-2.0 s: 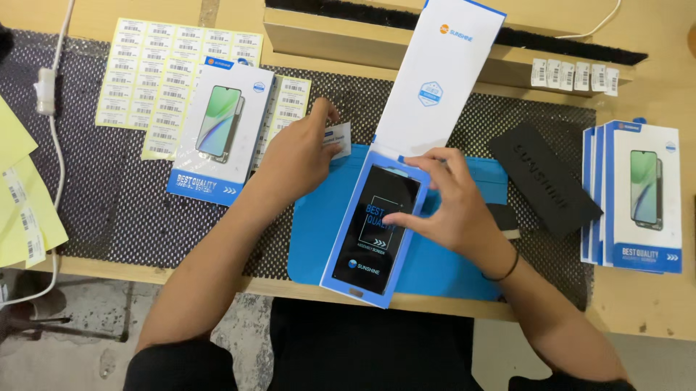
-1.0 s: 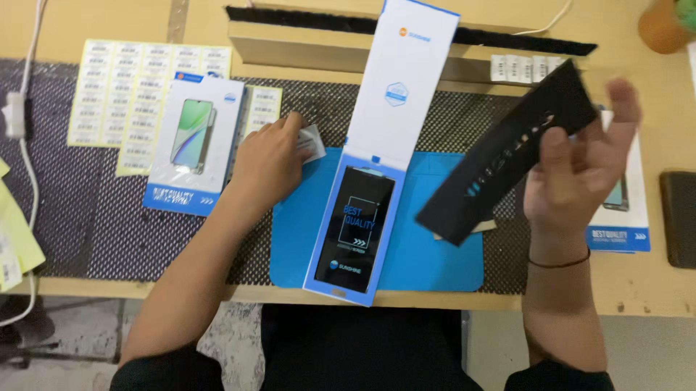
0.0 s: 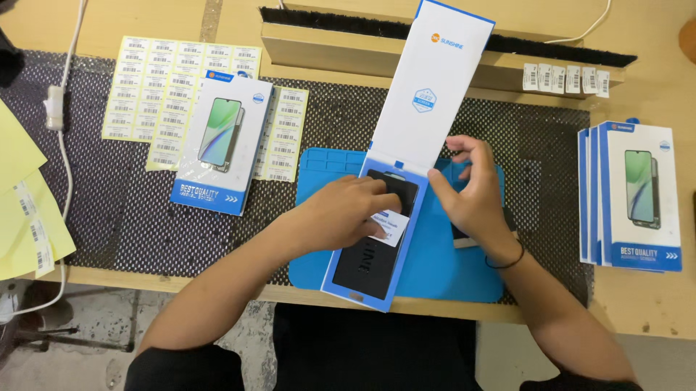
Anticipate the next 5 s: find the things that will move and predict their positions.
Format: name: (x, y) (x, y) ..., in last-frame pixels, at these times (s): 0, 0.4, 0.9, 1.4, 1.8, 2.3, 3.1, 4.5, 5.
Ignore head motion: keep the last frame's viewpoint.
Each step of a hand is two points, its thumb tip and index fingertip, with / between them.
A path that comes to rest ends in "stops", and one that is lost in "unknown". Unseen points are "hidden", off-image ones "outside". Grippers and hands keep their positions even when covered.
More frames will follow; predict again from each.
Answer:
white and blue flip-lid screen box: (399, 165) (399, 165) (400, 167) (372, 243) (408, 211) (646, 164) (685, 200) (665, 193) (665, 193)
white and blue flip-lid screen box: (222, 142) (222, 142) (222, 142) (222, 142) (222, 142) (222, 142) (222, 142) (389, 201) (387, 199)
left hand: (381, 240)/(400, 214) (371, 256)/(389, 197) (361, 185)/(359, 174) (380, 211)/(360, 193) (378, 180)/(354, 161) (368, 174)/(362, 164) (392, 169)/(388, 168) (389, 184)/(375, 163) (349, 133)/(369, 158)
right hand: (435, 178)/(451, 148) (430, 171)/(463, 127) (441, 169)/(453, 143) (409, 210)/(418, 192) (397, 248)/(426, 164) (601, 190)/(678, 130) (588, 190)/(669, 137) (405, 290)/(391, 220) (412, 275)/(394, 218)

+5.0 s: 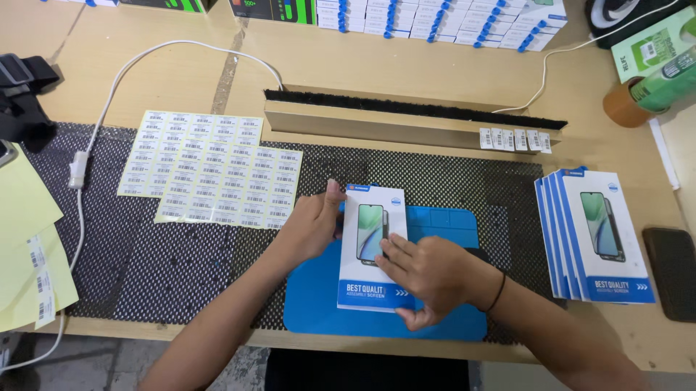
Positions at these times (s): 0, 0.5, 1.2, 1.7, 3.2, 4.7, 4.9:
white and blue flip-lid screen box: (373, 247) (374, 221) (377, 189) (378, 188) (362, 190) (297, 171) (297, 171)
black SUNSHINE foam insert: hidden (373, 250) (373, 250) (452, 230) stops
black phone screen panel: hidden hidden hidden (373, 249) (407, 195) (409, 223) (375, 187)
clear printed protective film: hidden hidden hidden (373, 252) (407, 195) (411, 225) (391, 230)
left hand: (337, 190)/(356, 211) (344, 189)/(347, 185) (349, 204)/(357, 192) (352, 206)/(353, 190) (336, 205)/(342, 191) (414, 281)/(411, 250) (390, 244)/(376, 213)
right hand: (399, 318)/(380, 264) (433, 184)/(416, 172) (377, 232)/(380, 205) (451, 183)/(449, 182) (464, 177)/(456, 165) (424, 213)/(424, 213) (420, 260)/(421, 259)

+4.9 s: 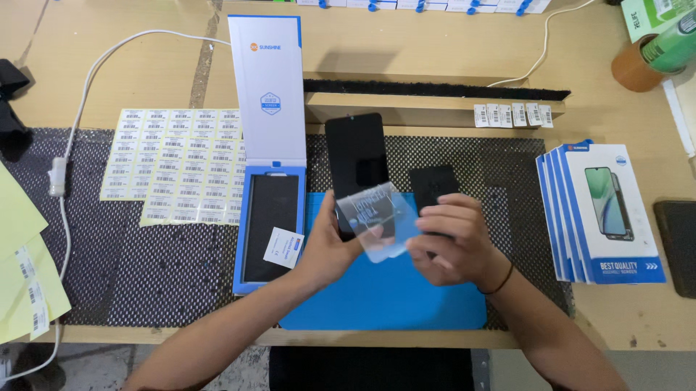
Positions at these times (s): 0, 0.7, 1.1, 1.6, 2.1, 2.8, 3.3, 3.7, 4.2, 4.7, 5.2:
black phone screen panel: (359, 176) (373, 170) (383, 174) (386, 178) (382, 177) (374, 169) (361, 163) (365, 163) (359, 157) (392, 198) (391, 241)
clear printed protective film: (378, 220) (430, 224) (432, 229) (429, 233) (425, 232) (421, 225) (424, 218) (375, 264) (373, 260) (401, 195) (401, 215)
left hand: (378, 236)/(362, 204) (371, 246)/(359, 189) (373, 246)/(367, 197) (378, 248)/(374, 207) (377, 247)/(373, 204) (377, 247)/(371, 204) (367, 234)/(354, 188) (371, 233)/(364, 184) (365, 226)/(352, 186) (352, 224)/(371, 198) (345, 223)/(366, 238)
right hand: (410, 251)/(411, 250) (503, 209)/(499, 211) (499, 211)/(494, 212) (491, 215)/(487, 215) (488, 215)/(483, 215) (478, 217)/(477, 217) (493, 204)/(485, 209) (378, 322)/(379, 317) (393, 315)/(379, 314) (462, 175)/(465, 180) (457, 187)/(456, 198)

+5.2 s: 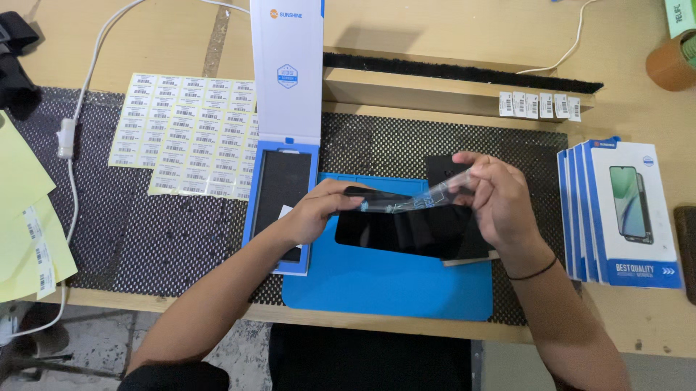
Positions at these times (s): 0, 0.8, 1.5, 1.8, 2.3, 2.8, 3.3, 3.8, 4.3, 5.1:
black phone screen panel: (405, 225) (403, 224) (401, 230) (399, 232) (394, 242) (394, 236) (390, 238) (394, 237) (410, 202) (411, 166)
clear printed protective film: (415, 200) (416, 214) (413, 192) (411, 192) (396, 203) (396, 218) (398, 200) (393, 202) (416, 200) (416, 177)
left hand: (359, 204)/(380, 221) (361, 191)/(384, 217) (349, 189)/(378, 210) (352, 191)/(379, 216) (350, 187)/(373, 221) (354, 191)/(369, 227) (356, 187)/(366, 226) (352, 184)/(360, 225) (360, 184)/(392, 193) (382, 220)/(393, 172)
right hand: (476, 175)/(474, 186) (483, 191)/(485, 206) (484, 190)/(482, 185) (485, 192)/(481, 183) (474, 211)/(469, 201) (476, 227)/(470, 220) (477, 201)/(467, 194) (467, 204)/(460, 196) (480, 177)/(474, 165) (481, 177)/(482, 176)

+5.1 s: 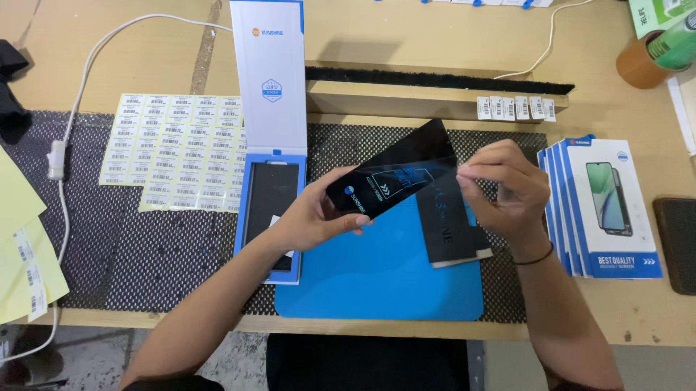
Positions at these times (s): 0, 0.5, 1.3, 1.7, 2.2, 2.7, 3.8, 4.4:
black phone screen panel: (393, 172) (385, 149) (391, 158) (391, 163) (390, 160) (346, 113) (399, 177) (378, 241)
clear printed protective film: (398, 182) (409, 192) (403, 215) (400, 218) (399, 213) (389, 190) (401, 177) (378, 239)
left hand: (367, 226)/(375, 178) (352, 217)/(352, 170) (351, 231)/(355, 182) (349, 231)/(354, 188) (349, 231)/(354, 184) (335, 187)/(318, 145) (379, 234)/(379, 191) (369, 207)/(366, 190)
right hand: (459, 179)/(460, 179) (472, 177)/(476, 181) (476, 216)/(481, 213) (475, 221)/(483, 219) (471, 214)/(475, 211) (456, 203)/(459, 203) (459, 158)/(441, 145) (398, 196)/(396, 178)

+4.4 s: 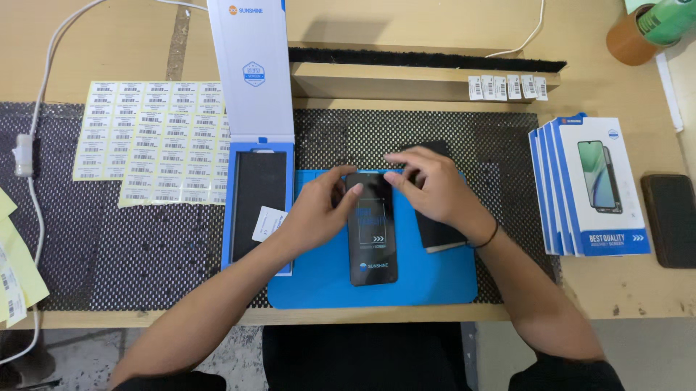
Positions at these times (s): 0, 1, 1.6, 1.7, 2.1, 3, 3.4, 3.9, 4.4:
black SUNSHINE foam insert: (437, 212) (466, 188) (439, 189) stops
black squeegee with pale felt edge: (450, 245) (476, 246) (475, 260) (398, 274) (381, 284) (366, 243) (358, 184) (376, 226) (390, 248)
left hand: (360, 194)/(357, 177) (371, 184)/(367, 185) (366, 183)/(366, 186) (367, 184)/(368, 189) (370, 176)/(367, 183) (369, 169)/(362, 167) (344, 174)/(343, 173) (356, 206)/(352, 185) (359, 207)/(354, 183)
right hand: (390, 182)/(387, 163) (474, 252)/(495, 245) (495, 284)/(503, 263) (429, 290)/(411, 280) (399, 296)/(374, 287) (378, 256)/(361, 249) (375, 198)/(360, 189) (395, 233)/(378, 218) (411, 254)/(387, 238)

